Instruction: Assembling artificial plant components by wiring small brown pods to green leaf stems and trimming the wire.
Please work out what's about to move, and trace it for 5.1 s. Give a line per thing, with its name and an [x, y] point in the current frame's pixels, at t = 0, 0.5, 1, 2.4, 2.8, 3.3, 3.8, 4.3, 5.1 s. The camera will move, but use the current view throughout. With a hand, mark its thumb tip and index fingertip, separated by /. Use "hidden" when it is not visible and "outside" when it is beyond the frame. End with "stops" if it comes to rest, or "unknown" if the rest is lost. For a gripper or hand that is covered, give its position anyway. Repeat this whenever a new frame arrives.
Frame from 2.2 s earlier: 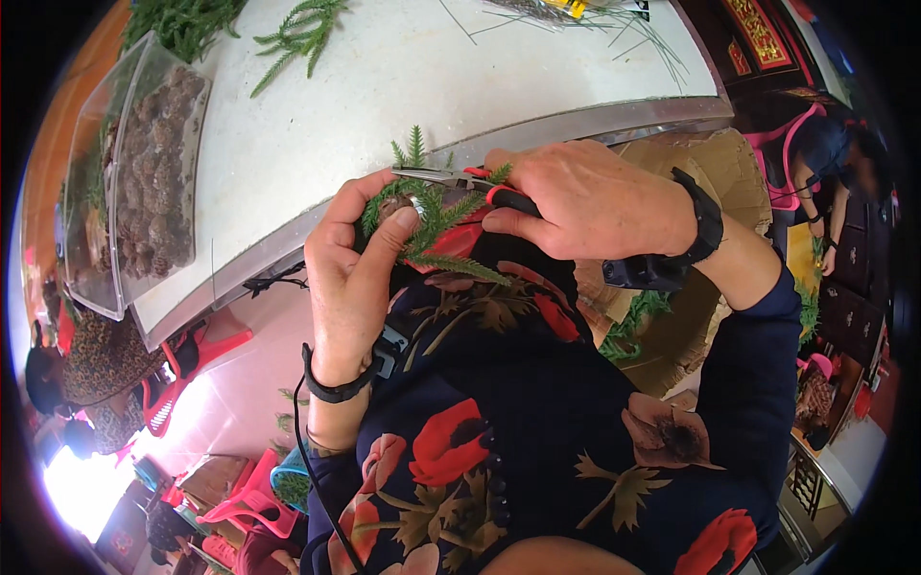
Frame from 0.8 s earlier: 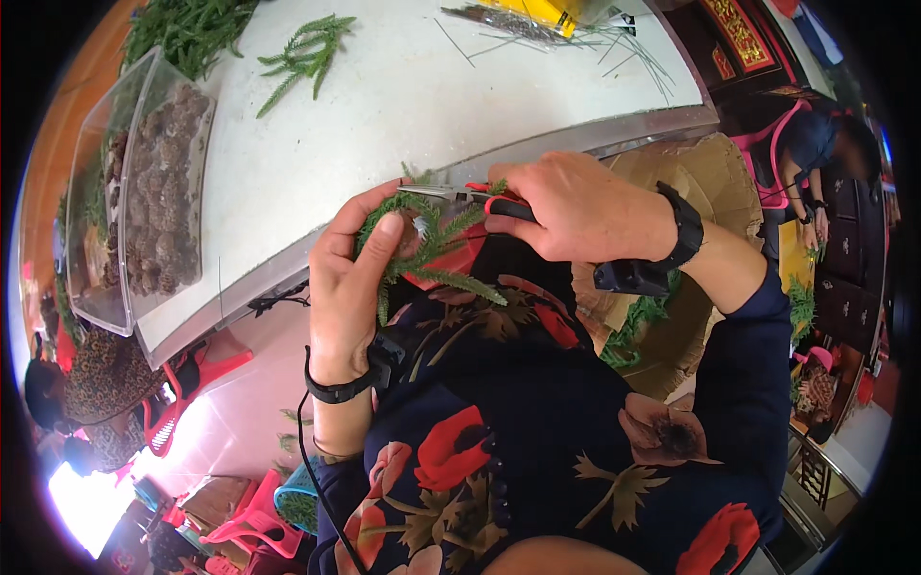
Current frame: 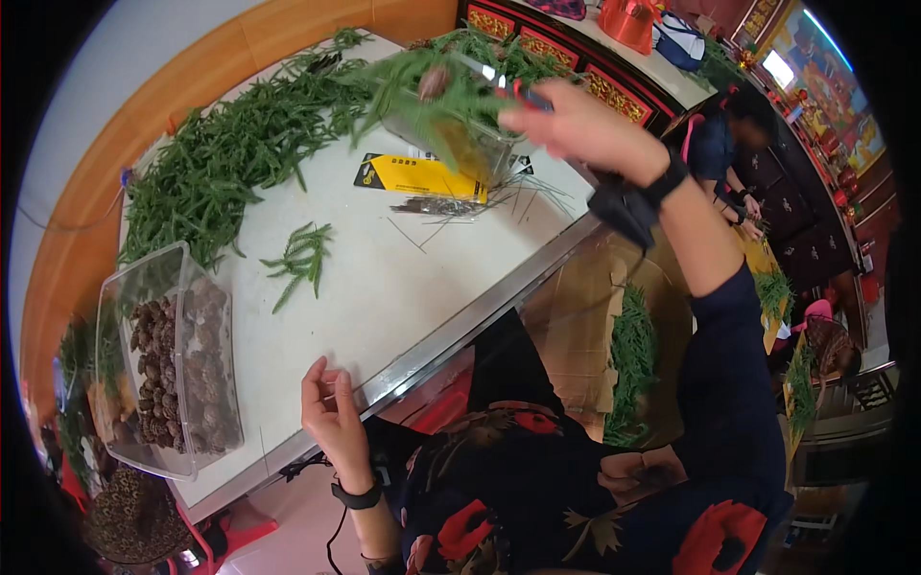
red and black needle-nose pliers: [527, 98] [493, 57] [472, 33] hidden hidden [454, 256] stops
green branched leaf sprig: [302, 260] [302, 260] [302, 260] [302, 260] [335, 250] [338, 270] stops
handful of brown pods: hidden hidden hidden hidden hidden hidden hidden [190, 399] [115, 359]
left hand: [345, 375]/[330, 360] [334, 369]/[326, 365] [337, 366]/[330, 363] [359, 394]/[348, 389] [346, 389]/[343, 399] [352, 387]/[348, 401] [351, 387]/[349, 399] [346, 388]/[341, 394] [342, 387]/[339, 395]
right hand: [496, 120]/[514, 126] [427, 76]/[451, 69] [469, 72]/[474, 32] [385, 263]/[368, 226] [346, 235]/[329, 218] [180, 296]/[166, 278] [177, 394]/[159, 357] [213, 420]/[175, 407] [126, 369]/[129, 358]

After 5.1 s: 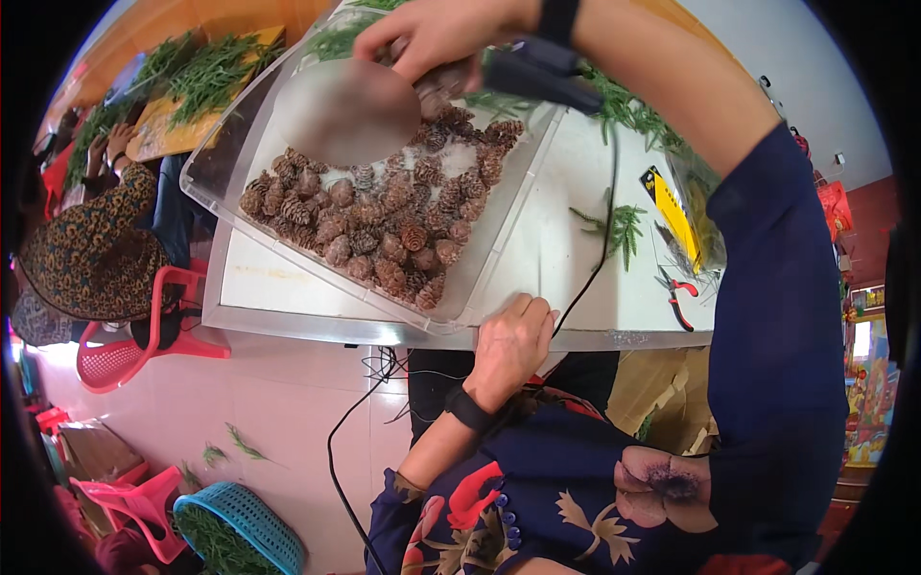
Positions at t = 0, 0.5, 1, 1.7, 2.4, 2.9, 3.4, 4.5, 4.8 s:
handful of brown pods: [436, 75] [613, 144] [580, 182] stops
handful of brown pods: hidden hidden hidden hidden [379, 260] [370, 256] [358, 184] [572, 151] [572, 151]
right hand: [374, 95]/[368, 89] [579, 131]/[573, 125] [579, 50]/[570, 32] [427, 288]/[328, 258] [430, 279]/[343, 265] [421, 263]/[346, 264] [398, 204]/[350, 204] [564, 131]/[561, 110] [542, 77]/[524, 42]

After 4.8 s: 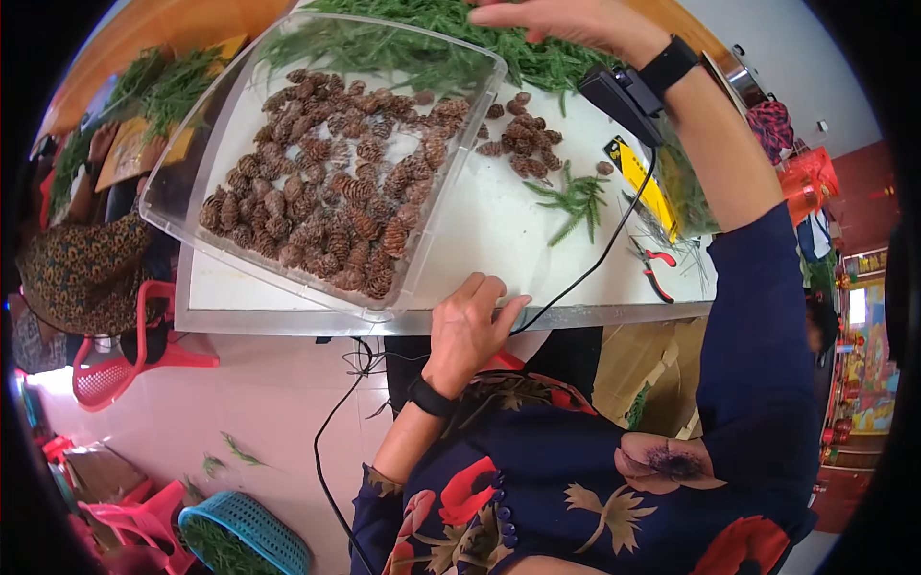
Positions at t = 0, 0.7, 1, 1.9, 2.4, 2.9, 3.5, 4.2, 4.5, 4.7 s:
handful of brown pods: hidden hidden hidden [331, 245] [317, 226] [494, 47] [513, 123] [503, 121] stops
left hand: [522, 299]/[497, 302] [519, 303]/[503, 301] [528, 301]/[503, 306] [522, 301]/[502, 300] [519, 298]/[500, 299] [512, 295]/[495, 298] [500, 289]/[483, 293] [477, 242]/[473, 232] [461, 149]/[459, 143] [434, 132]/[429, 125]
right hand: [473, 49]/[459, 20] [402, 283]/[305, 247] [398, 277]/[313, 246] [366, 264]/[322, 252] [359, 230]/[324, 220] [592, 90]/[572, 74] [507, 123]/[496, 98] [643, 244]/[647, 253] [623, 275]/[624, 277] [612, 289]/[613, 289]

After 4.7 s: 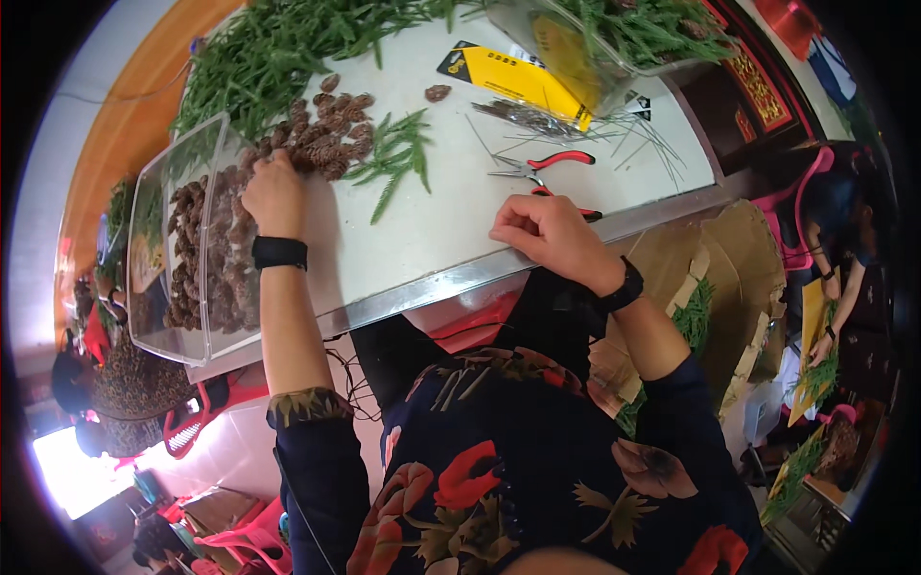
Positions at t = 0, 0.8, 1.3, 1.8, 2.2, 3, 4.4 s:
green branched leaf sprig: [396, 152] [396, 152] [396, 152] [396, 152] [408, 139] [389, 217] [401, 234]
small brown pine cone pod: [269, 155] [353, 205] [400, 224] [454, 226] [457, 243] [406, 280] [424, 269]
thin short wire: hidden hidden [416, 216] [470, 183] [467, 203] hidden hidden
left hand: [280, 167]/[280, 161] [330, 205]/[336, 189] [377, 234]/[380, 220] [402, 179]/[396, 171] [382, 131]/[385, 115] [386, 203]/[389, 178] [391, 236]/[385, 220]
right hand: [497, 234]/[506, 232] [477, 218]/[481, 211] [424, 228]/[418, 216] [470, 206]/[466, 209] [471, 221]/[471, 227] [416, 269]/[417, 264] [418, 248]/[425, 251]

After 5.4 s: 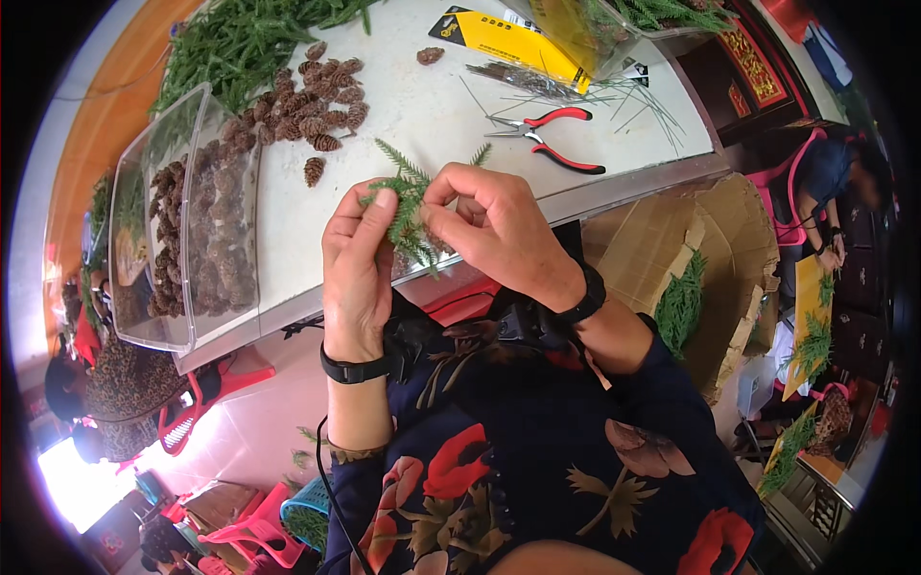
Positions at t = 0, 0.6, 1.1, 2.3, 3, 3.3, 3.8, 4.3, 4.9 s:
green branched leaf sprig: [407, 203] [393, 212] [401, 214] [402, 221] [402, 204] [402, 204] [406, 207] [409, 206] [414, 218]
left hand: [374, 189]/[388, 186] [401, 210]/[391, 200] [394, 206]/[391, 191] [391, 214]/[388, 191] [389, 211]/[383, 194] [389, 214]/[382, 197] [384, 208]/[384, 196] [382, 209]/[381, 193] [398, 217]/[403, 208]

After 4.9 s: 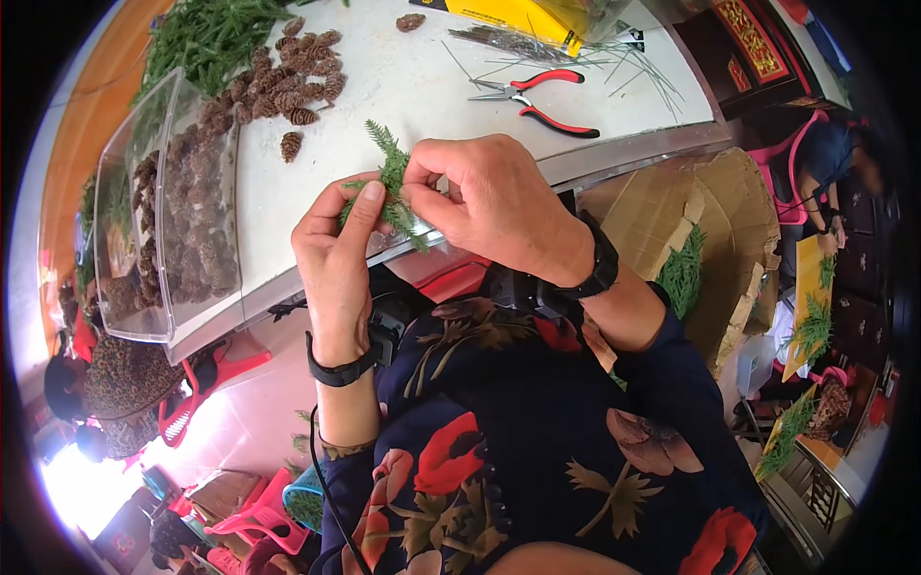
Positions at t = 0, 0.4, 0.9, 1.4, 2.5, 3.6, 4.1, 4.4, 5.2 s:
red and black needle-nose pliers: [524, 95] [524, 95] [524, 95] [524, 95] [524, 95] [524, 95] [526, 96] [537, 98] [459, 170]
green branched leaf sprig: [390, 185] [386, 178] [393, 179] [397, 180] [426, 224] [416, 209] [382, 197] [379, 198] [408, 253]
small brown pine cone pod: hidden hidden [426, 189] hidden [427, 252] hidden [378, 234] [368, 223] hidden
thin short wire: hidden hidden [368, 170] hidden [425, 161] hidden hidden hidden hidden
left hand: [375, 186]/[381, 177] [362, 186]/[373, 174] [378, 183]/[386, 174] [395, 194]/[388, 188] [419, 214]/[428, 211] [423, 213]/[415, 200] [365, 196]/[362, 177] [355, 197]/[358, 178] [382, 236]/[394, 217]
right hand: [417, 188]/[425, 187] [410, 205]/[420, 190] [416, 205]/[424, 172] [409, 223]/[432, 195] [425, 201]/[410, 198] [423, 176]/[431, 159] [567, 129]/[543, 74] [553, 111]/[544, 86] [493, 169]/[451, 153]

